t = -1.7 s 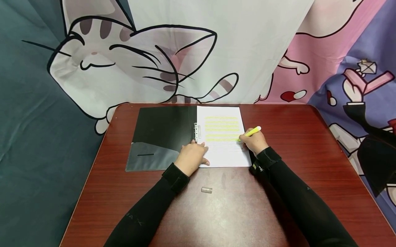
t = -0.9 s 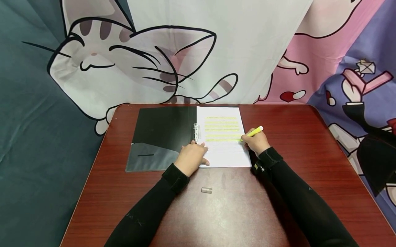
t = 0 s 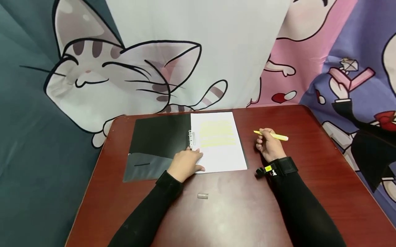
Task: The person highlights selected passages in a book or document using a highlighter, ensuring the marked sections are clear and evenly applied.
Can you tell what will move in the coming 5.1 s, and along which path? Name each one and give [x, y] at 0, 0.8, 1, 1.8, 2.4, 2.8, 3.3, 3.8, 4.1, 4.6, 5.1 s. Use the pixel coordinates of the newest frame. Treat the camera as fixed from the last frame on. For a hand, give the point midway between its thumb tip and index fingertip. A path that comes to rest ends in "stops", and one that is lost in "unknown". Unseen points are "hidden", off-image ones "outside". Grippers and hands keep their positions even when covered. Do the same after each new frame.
white highlighted page: [217, 141] [217, 141] [217, 141] [217, 141] [217, 141] [217, 141] [217, 141] [217, 141] [217, 140] [183, 131] [179, 142]
left hand: [199, 162] [219, 165] [218, 166] [231, 160] [237, 162] [236, 163] [236, 165] [236, 159] [234, 150] [172, 156] [162, 164]

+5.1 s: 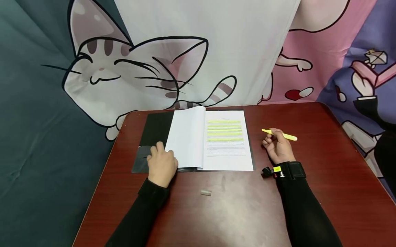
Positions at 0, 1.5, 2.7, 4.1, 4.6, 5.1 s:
yellow highlighter: [280, 134] [238, 132] [222, 135] stops
left hand: [168, 159] [213, 158] stops
right hand: [268, 130] [223, 133] [211, 140] stops

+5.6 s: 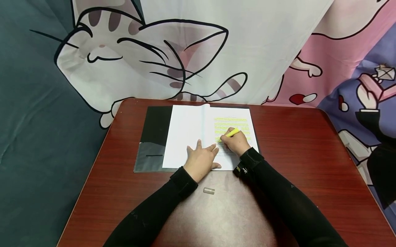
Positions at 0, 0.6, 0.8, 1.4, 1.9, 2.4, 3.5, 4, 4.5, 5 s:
yellow highlighter: [230, 134] [232, 134] [232, 134] [233, 134] [235, 133] [236, 134] [238, 134] stops
right hand: [219, 139] [221, 139] [221, 139] [222, 139] [224, 139] [225, 139] [227, 140] stops

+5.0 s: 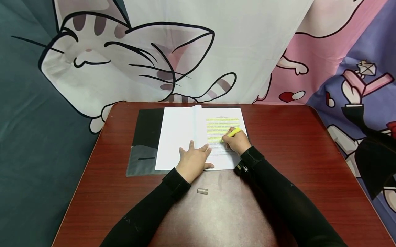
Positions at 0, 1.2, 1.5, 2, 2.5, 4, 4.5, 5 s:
yellow highlighter: [232, 134] [234, 133] [235, 133] [237, 133] [239, 133] [242, 133] stops
right hand: [221, 139] [223, 139] [224, 139] [225, 139] [226, 139] [229, 139] stops

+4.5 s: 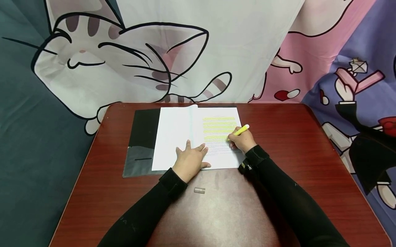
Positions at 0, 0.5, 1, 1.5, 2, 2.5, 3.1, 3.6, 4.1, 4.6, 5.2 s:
yellow highlighter: [239, 132] [240, 132] [240, 132] [241, 132] [242, 132] [243, 132] [245, 132] [246, 132] [247, 131] stops
right hand: [226, 138] [227, 137] [227, 137] [228, 138] [229, 137] [230, 137] [232, 137] [233, 137] [234, 137] [236, 137] [237, 137]

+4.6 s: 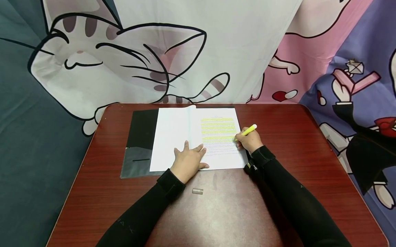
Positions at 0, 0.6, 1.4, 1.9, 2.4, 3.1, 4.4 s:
yellow highlighter: [247, 132] [248, 132] [250, 131] [250, 132] [254, 123] [215, 135] [214, 136]
right hand: [234, 137] [235, 137] [236, 137] [236, 137] [235, 126] [206, 139] [204, 140]

